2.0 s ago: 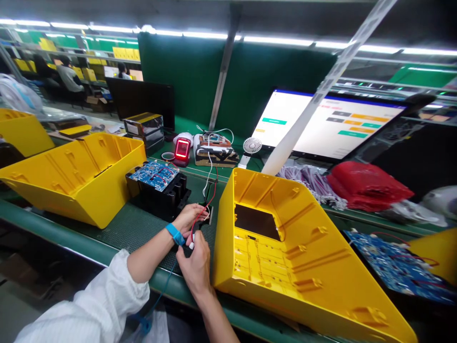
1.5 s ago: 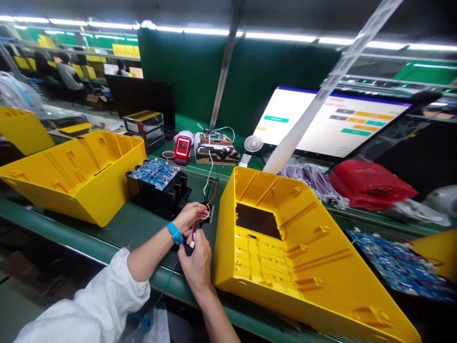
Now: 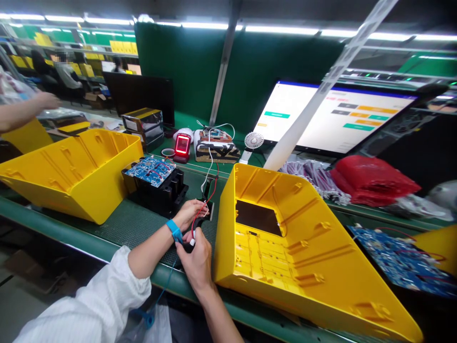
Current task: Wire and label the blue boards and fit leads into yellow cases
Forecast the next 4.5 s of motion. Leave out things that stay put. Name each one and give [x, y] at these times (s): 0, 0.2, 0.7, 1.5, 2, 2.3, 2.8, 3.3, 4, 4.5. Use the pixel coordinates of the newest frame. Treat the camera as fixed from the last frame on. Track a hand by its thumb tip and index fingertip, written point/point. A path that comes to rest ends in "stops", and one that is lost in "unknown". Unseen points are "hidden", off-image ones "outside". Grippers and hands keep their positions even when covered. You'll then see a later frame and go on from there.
red and black cable with white plug: [193, 229] [193, 229] [193, 228] [193, 229] [193, 229] [194, 229] [194, 229] [194, 229] [194, 228] [206, 218]
left hand: [205, 201]/[206, 205] [205, 201]/[206, 205] [205, 200]/[206, 204] [205, 201]/[206, 204] [205, 200]/[206, 204] [205, 201]/[206, 205] [205, 200]/[206, 205] [205, 201]/[207, 205] [206, 201]/[206, 206] [188, 233]/[191, 224]
right hand: [182, 242]/[186, 242] [182, 242]/[186, 243] [185, 243]/[186, 241] [185, 243]/[187, 242] [185, 242]/[187, 242] [184, 242]/[187, 243] [183, 242]/[186, 241] [184, 242]/[186, 241] [183, 240]/[186, 239] [203, 232]/[193, 237]

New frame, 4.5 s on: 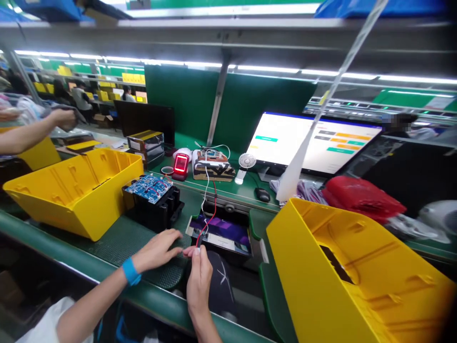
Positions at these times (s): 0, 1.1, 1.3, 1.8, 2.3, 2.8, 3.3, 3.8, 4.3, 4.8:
red and black cable with white plug: [200, 235] [255, 222] [276, 219] [260, 192] [254, 206] [248, 190] [223, 196] [222, 196] [220, 196] [223, 201]
blue circuit board on black battery pack: [151, 196] [196, 213] [214, 222] [237, 227] [239, 235] [239, 245] [240, 245] [239, 244] [238, 246] [233, 240]
yellow plastic case: [82, 191] [121, 207] [134, 213] [153, 223] [151, 220] stops
green conveyor pallet with mat: [125, 239] [166, 260] [181, 266] [202, 270] [189, 270] stops
left hand: [182, 251]/[186, 242] [229, 317]/[231, 274] [258, 334]/[251, 284] [274, 313]/[276, 291] [230, 243]/[222, 220] [222, 260]/[216, 239] [220, 260]/[220, 242] [223, 259]/[245, 253] [221, 259]/[243, 252] [220, 258]/[241, 251]
right hand: [197, 250]/[186, 255] [260, 238]/[247, 238] [283, 231]/[271, 231] [266, 197]/[261, 202] [262, 206]/[258, 213] [250, 202]/[245, 204] [221, 202]/[226, 208] [218, 203]/[224, 210] [220, 202]/[226, 208] [233, 226]/[228, 230]

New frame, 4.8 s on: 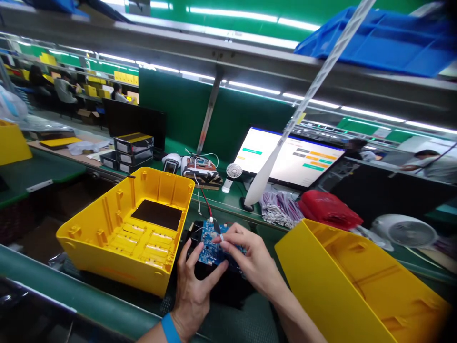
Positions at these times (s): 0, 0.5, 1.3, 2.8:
blue circuit board on black battery pack: [219, 252] [218, 253] [221, 252] [268, 279]
long white label backing strip: [278, 148] [278, 148] [278, 148] [291, 146]
left hand: [205, 271]/[227, 264] [207, 272]/[226, 266] [209, 273]/[224, 267] [274, 141]/[263, 142]
right hand: [221, 238]/[215, 243] [212, 255]/[213, 259] [210, 258]/[213, 263] [291, 155]/[289, 155]

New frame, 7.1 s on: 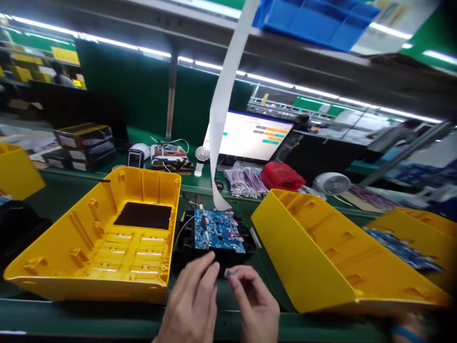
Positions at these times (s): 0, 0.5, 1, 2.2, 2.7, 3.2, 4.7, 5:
small label sticker: [229, 272] [238, 260] [238, 259] hidden [236, 256] stops
left hand: [207, 284]/[218, 262] [201, 266]/[215, 247] [202, 266]/[215, 247] [202, 260]/[222, 246] [201, 260]/[222, 246] [202, 260]/[222, 246] [104, 179]/[108, 176] [106, 181]/[108, 178]
right hand: [233, 276]/[233, 280] [241, 264]/[240, 265] [243, 257]/[252, 267] [220, 209]/[221, 216] [199, 202]/[204, 203] [196, 202]/[202, 208] [214, 204]/[217, 211] [213, 204]/[216, 210]

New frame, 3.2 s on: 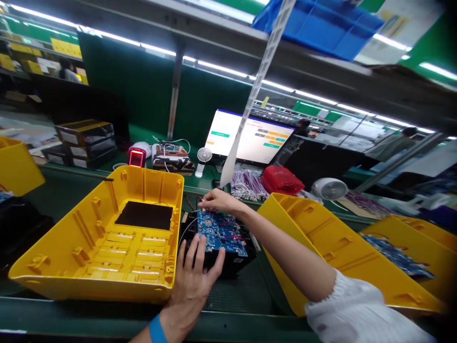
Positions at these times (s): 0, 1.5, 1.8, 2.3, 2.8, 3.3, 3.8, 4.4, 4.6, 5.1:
red and black cable with white plug: [201, 201] [209, 201] stops
small black LED strip: [109, 179] [109, 177] [108, 177] [99, 171] [113, 207] hidden hidden hidden [125, 233] [141, 234]
left hand: [204, 262]/[225, 249] [107, 178]/[111, 175] [109, 180]/[111, 177] [98, 171]/[97, 173] [113, 212]/[111, 213] [102, 254]/[101, 250] [95, 255]/[99, 253] [101, 252]/[105, 248] [116, 244]/[116, 240] [141, 240]/[143, 236]
right hand: [199, 204]/[205, 210] [217, 206]/[219, 213] stops

